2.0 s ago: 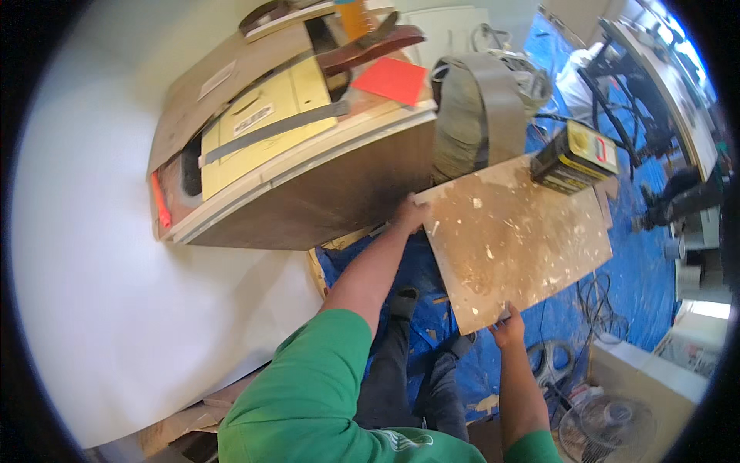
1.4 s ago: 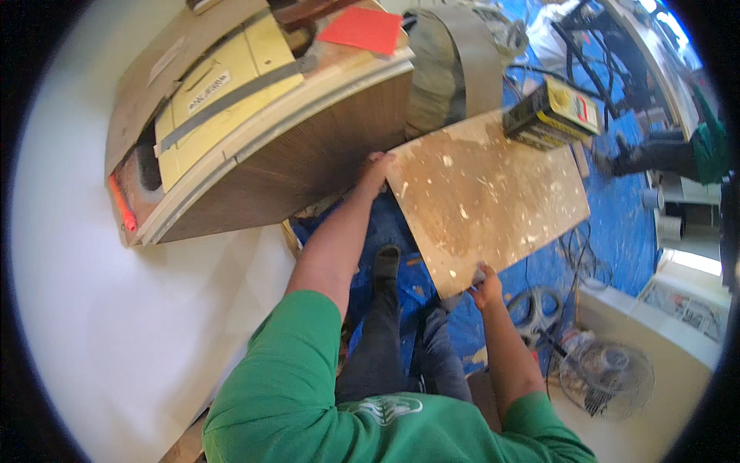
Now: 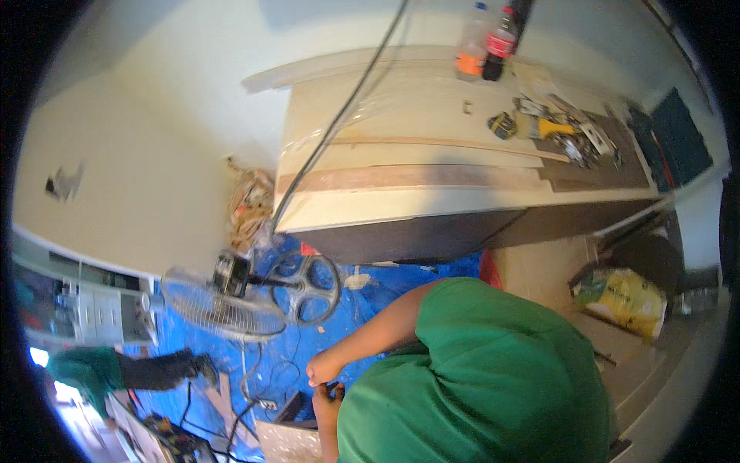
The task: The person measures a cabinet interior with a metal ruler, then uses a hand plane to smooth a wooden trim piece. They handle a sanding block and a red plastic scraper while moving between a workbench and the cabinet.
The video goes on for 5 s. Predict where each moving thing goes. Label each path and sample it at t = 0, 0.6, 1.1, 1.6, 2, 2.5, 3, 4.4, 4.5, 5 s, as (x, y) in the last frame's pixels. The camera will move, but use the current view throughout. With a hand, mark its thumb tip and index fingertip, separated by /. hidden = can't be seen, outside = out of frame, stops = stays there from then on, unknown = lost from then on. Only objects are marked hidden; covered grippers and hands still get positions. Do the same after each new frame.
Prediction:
narrow dark brown edging strip: hidden hidden hidden hidden (553, 137) (553, 137) (532, 155) (526, 165) (515, 183) (573, 200)
long pinkish wooden plank: (410, 176) (410, 176) (410, 176) (410, 176) (420, 188) (431, 129) (423, 153) (402, 166) stops
small white rag: hidden hidden (379, 308) (427, 220) (458, 155) (446, 118) (448, 142) hidden hidden hidden
left hand: (339, 386)/(333, 384) (361, 370)/(352, 359) (392, 354)/(386, 338) (457, 235)/(445, 221) (463, 195)/(461, 165) (458, 138)/(455, 109) (454, 158)/(451, 132) (361, 258)/(338, 267) (398, 283)/(375, 271) (521, 238)/(500, 190)
right hand: (314, 387)/(320, 381) (330, 354)/(334, 346) (366, 330)/(373, 330) (528, 189)/(531, 185) (549, 185)/(546, 166) (564, 169)/(558, 150) (541, 179)/(538, 167) (599, 146)/(600, 140) (596, 167)/(592, 161) (577, 195)/(570, 181)

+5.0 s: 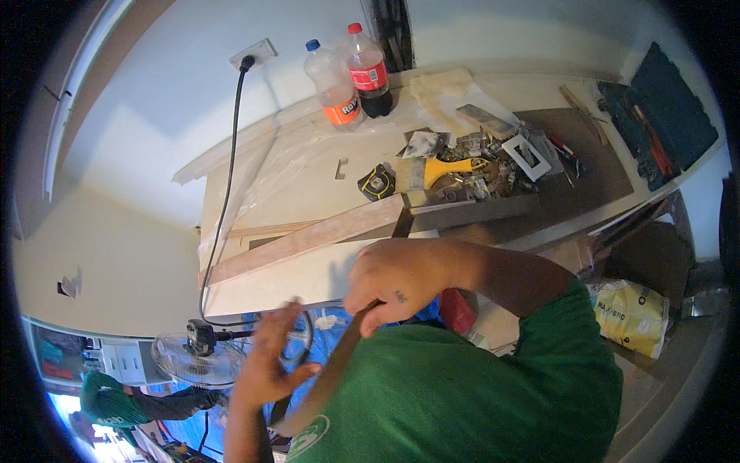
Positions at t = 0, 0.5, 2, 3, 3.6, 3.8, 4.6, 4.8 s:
narrow dark brown edging strip: (341, 353) (358, 324) (230, 241) (290, 207) (232, 249) (225, 253) (236, 297) (244, 302)
gray rectangular sanding block: (487, 120) (487, 120) (306, 219) (367, 255) (320, 263) (315, 272) (315, 295) (317, 298)
yellow-handled paintbrush: (437, 170) (437, 170) (437, 170) (437, 170) (435, 165) (435, 164) (425, 159) (367, 231)
left hand: (319, 365)/(299, 316) (315, 376)/(315, 370) (323, 291)/(288, 261) (340, 297)/(317, 246) (312, 299)/(289, 277) (311, 305)/(287, 285) (318, 326)/(294, 313) (320, 328)/(297, 315)
right hand: (375, 331)/(379, 305) (367, 262)/(355, 238) (351, 256)/(326, 228) (403, 205)/(380, 224) (449, 161)/(450, 168) (452, 153)/(454, 159) (410, 174)/(411, 157) (357, 250)/(352, 236)

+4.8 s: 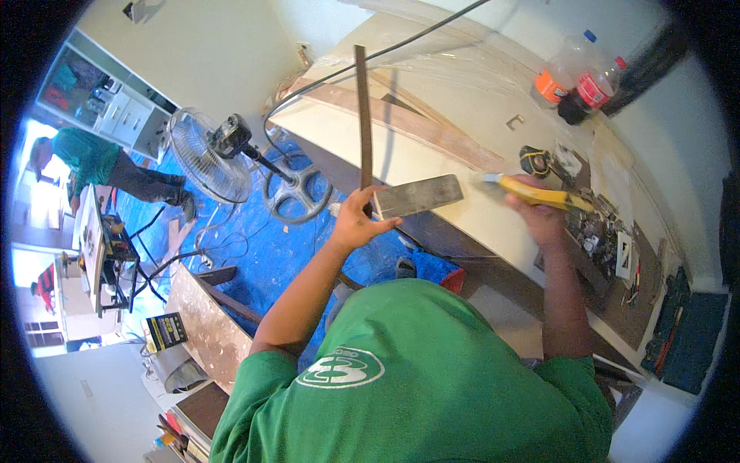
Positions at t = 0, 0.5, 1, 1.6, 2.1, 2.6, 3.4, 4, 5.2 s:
narrow dark brown edging strip: (367, 139) (386, 135) (397, 129) (400, 136) (392, 134) (383, 137) (354, 117) (358, 141) (361, 134)
gray rectangular sanding block: (419, 196) (422, 200) (422, 199) (421, 204) (424, 204) (424, 201) (407, 181) (402, 192) (414, 189)
yellow-handled paintbrush: (532, 193) (444, 193) (410, 204) (472, 182) (482, 174) (518, 177) (462, 164) (425, 171) (395, 194)
left hand: (397, 223)/(384, 192) (403, 224)/(393, 194) (401, 225)/(393, 196) (402, 230)/(392, 200) (403, 231)/(391, 201) (403, 222)/(384, 209) (389, 207)/(371, 175) (394, 212)/(381, 185) (394, 215)/(383, 187)
right hand: (506, 197)/(509, 182) (439, 206)/(445, 192) (416, 208)/(422, 196) (461, 194)/(469, 188) (468, 189)/(473, 183) (493, 176)/(501, 168) (451, 167)/(461, 163) (426, 179)/(436, 185) (396, 208)/(398, 191)

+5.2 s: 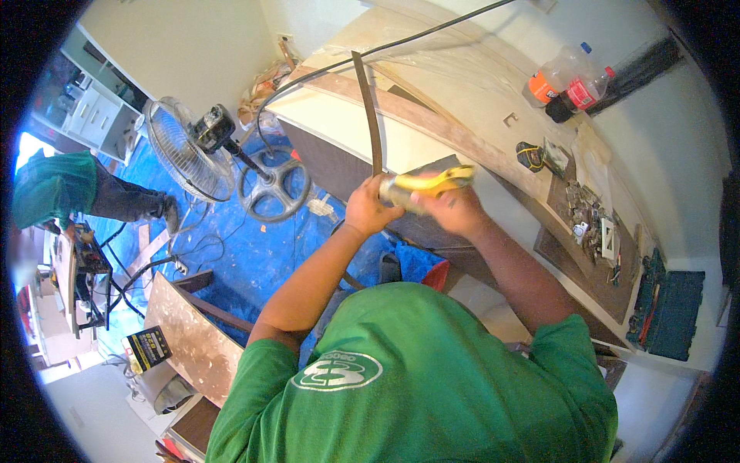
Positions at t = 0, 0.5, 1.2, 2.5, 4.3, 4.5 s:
narrow dark brown edging strip: (372, 125) (376, 121) (381, 118) (234, 134) (119, 347) (114, 336)
gray rectangular sanding block: (425, 182) (429, 179) (431, 182) (359, 184) (62, 285) (65, 308)
yellow-handled paintbrush: (425, 185) (422, 205) (435, 200) hidden hidden hidden
left hand: (405, 208)/(393, 179) (405, 207)/(393, 178) (401, 207)/(392, 179) (363, 232)/(317, 201) (230, 391)/(244, 388) (248, 388)/(258, 383)
right hand: (416, 200)/(417, 183) (426, 210)/(425, 191) (430, 206)/(435, 192) (395, 151)/(338, 149) (51, 276)/(59, 297) (51, 294)/(62, 317)

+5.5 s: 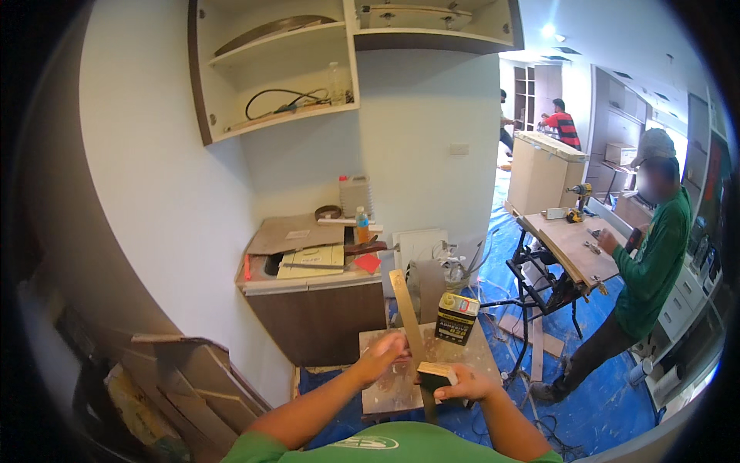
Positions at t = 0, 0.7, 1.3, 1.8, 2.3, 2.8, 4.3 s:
narrow dark brown edging strip: (414, 333) (428, 371) (424, 356) (376, 384) (355, 386) hidden hidden
gray rectangular sanding block: (437, 380) (455, 382) (513, 313) (433, 310) (364, 363) (328, 384) hidden
left hand: (399, 344)/(409, 352) (430, 385)/(423, 394) (351, 415)/(349, 415) (311, 413)/(313, 431) outside unknown
right hand: (434, 397)/(419, 377) (458, 377)/(434, 358) (527, 287)/(502, 278) (421, 309)/(412, 308) (349, 357)/(342, 362) (330, 388)/(339, 386) (369, 405)/(371, 396)

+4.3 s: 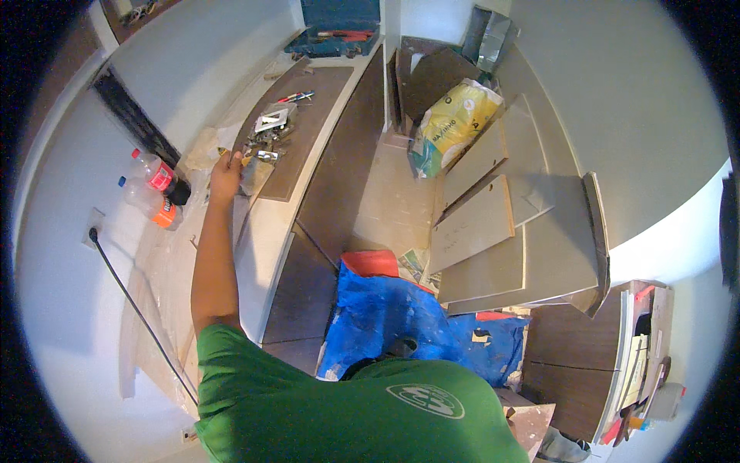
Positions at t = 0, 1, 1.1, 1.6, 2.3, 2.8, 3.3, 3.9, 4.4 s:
narrow dark brown edging strip: hidden (490, 458) outside outside outside outside outside hidden outside
wide tan edging strip: (252, 122) (621, 427) outside hidden hidden outside hidden hidden hidden
left hand: (238, 152)/(240, 163) (572, 377)/(589, 362) (564, 421)/(580, 412) outside (589, 436)/(610, 447) (560, 380)/(550, 372) (444, 414)/(428, 418) unknown
right hand: (486, 420)/(493, 420) (513, 455)/(524, 440) outside/(533, 457) outside unknown

